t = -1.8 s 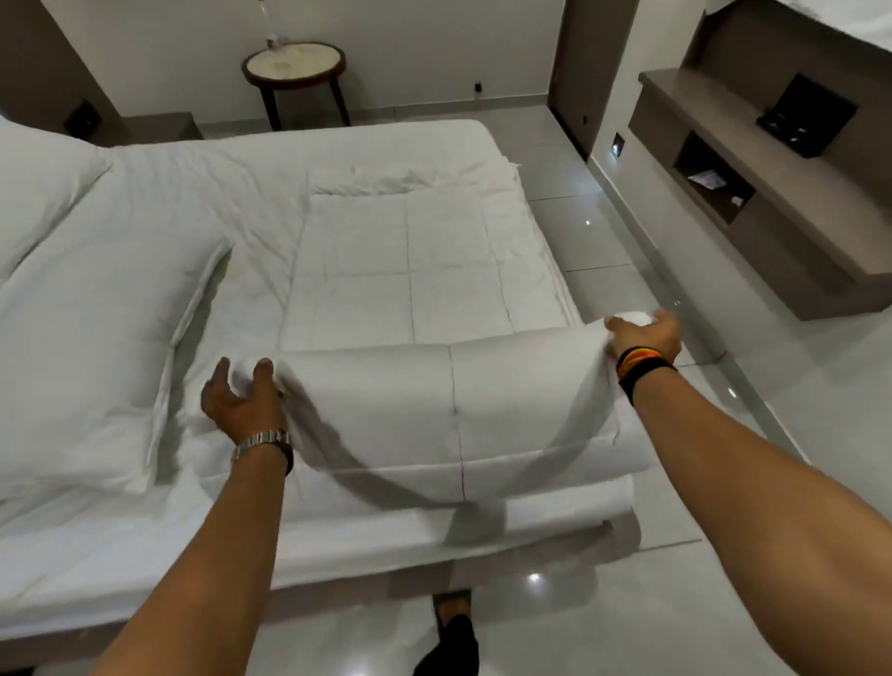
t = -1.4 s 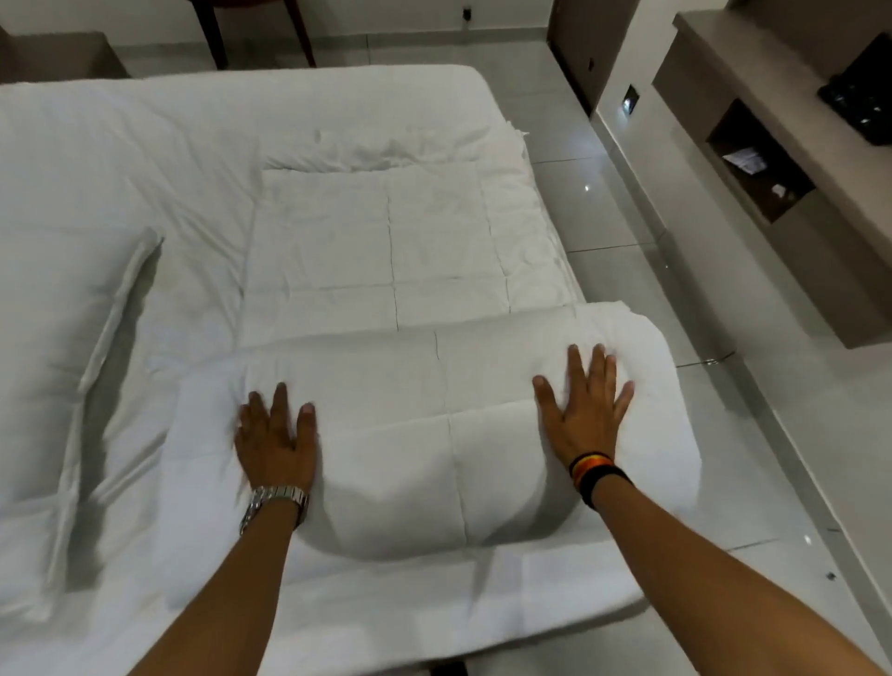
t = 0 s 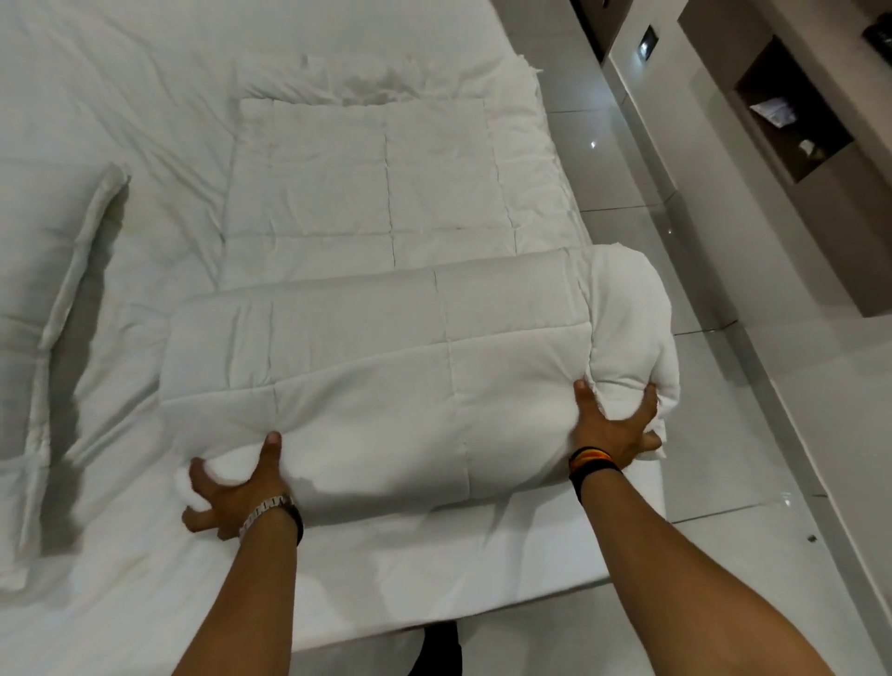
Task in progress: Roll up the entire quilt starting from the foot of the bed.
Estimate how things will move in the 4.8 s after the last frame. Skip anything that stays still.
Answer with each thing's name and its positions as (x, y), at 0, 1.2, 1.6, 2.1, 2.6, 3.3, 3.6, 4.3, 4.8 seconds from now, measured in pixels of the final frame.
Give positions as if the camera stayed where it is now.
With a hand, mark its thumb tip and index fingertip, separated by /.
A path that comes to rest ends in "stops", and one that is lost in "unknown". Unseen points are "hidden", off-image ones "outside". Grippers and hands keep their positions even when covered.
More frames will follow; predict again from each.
white quilt: (415, 342) outside (445, 550) (424, 398) (423, 419) (407, 385) (406, 398) outside (430, 465)
left hand: (278, 432)/(206, 456) outside (193, 510)/(127, 464) (324, 355)/(296, 328) (224, 516)/(148, 513) (255, 432)/(169, 474) (233, 471)/(173, 483) outside (300, 404)/(283, 364)
right hand: (575, 378)/(646, 383) outside (702, 390)/(743, 356) (534, 351)/(565, 320) (596, 449)/(676, 448) (564, 371)/(636, 377) (586, 397)/(638, 389) (743, 646)/(819, 610) (602, 320)/(641, 300)

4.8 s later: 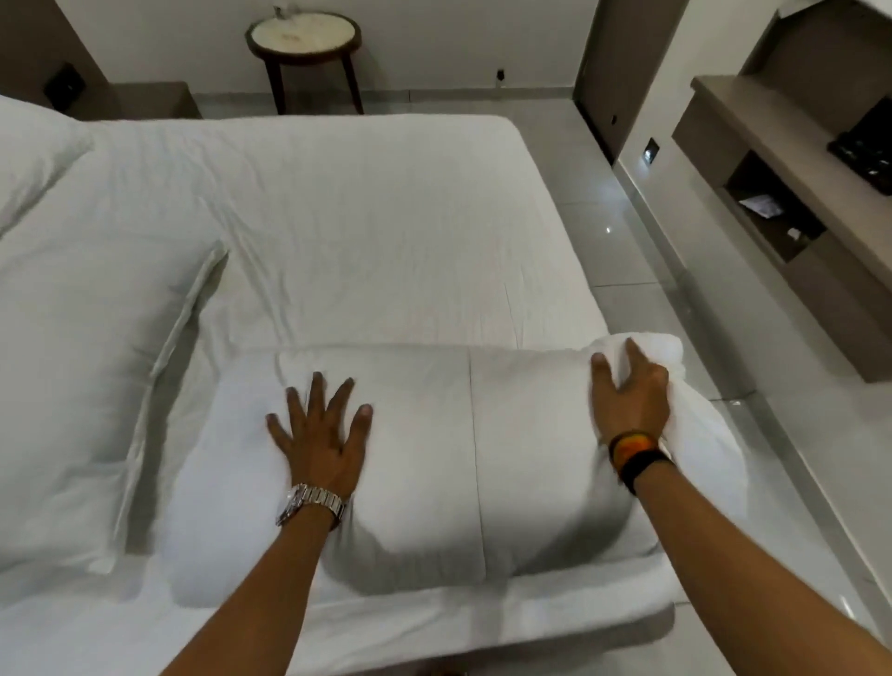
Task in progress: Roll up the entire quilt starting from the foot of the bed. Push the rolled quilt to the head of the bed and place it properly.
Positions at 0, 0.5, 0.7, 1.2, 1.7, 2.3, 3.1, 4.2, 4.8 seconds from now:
white quilt: (460, 467) (464, 486) (463, 495) (455, 504) (489, 503) (493, 506) (308, 406) outside outside
left hand: (364, 408)/(351, 382) (394, 391)/(367, 363) (427, 393)/(403, 357) (432, 422)/(397, 390) (416, 491)/(353, 493) (418, 529)/(401, 605) (43, 528)/(81, 551) outside outside
right hand: (597, 356)/(630, 344) (534, 374)/(570, 346) (483, 404)/(506, 367) (516, 441)/(537, 398) (459, 379)/(463, 347) (436, 400)/(445, 399) (226, 318)/(265, 321) outside outside

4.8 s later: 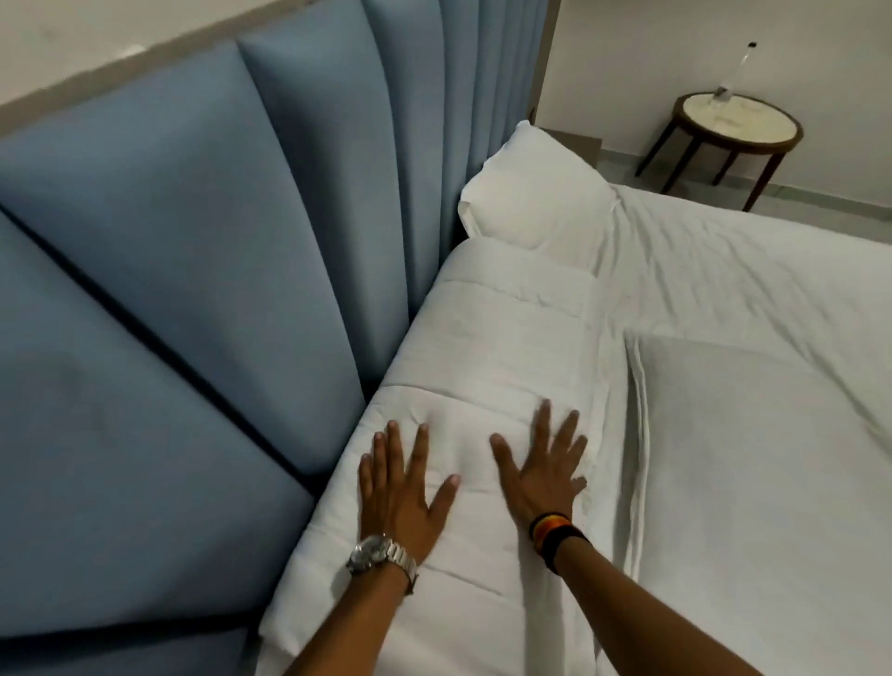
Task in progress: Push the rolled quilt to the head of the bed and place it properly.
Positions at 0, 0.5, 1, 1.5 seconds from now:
white quilt: (467, 439) (450, 436) (428, 409) (428, 409)
white striped pillow: (767, 495) (767, 495) (767, 495) (755, 551)
left hand: (455, 477)/(421, 425) (535, 498)/(517, 444) (696, 594)/(665, 531) (748, 555)/(677, 515)
right hand: (499, 436)/(551, 406) (583, 482)/(620, 445) outside outside

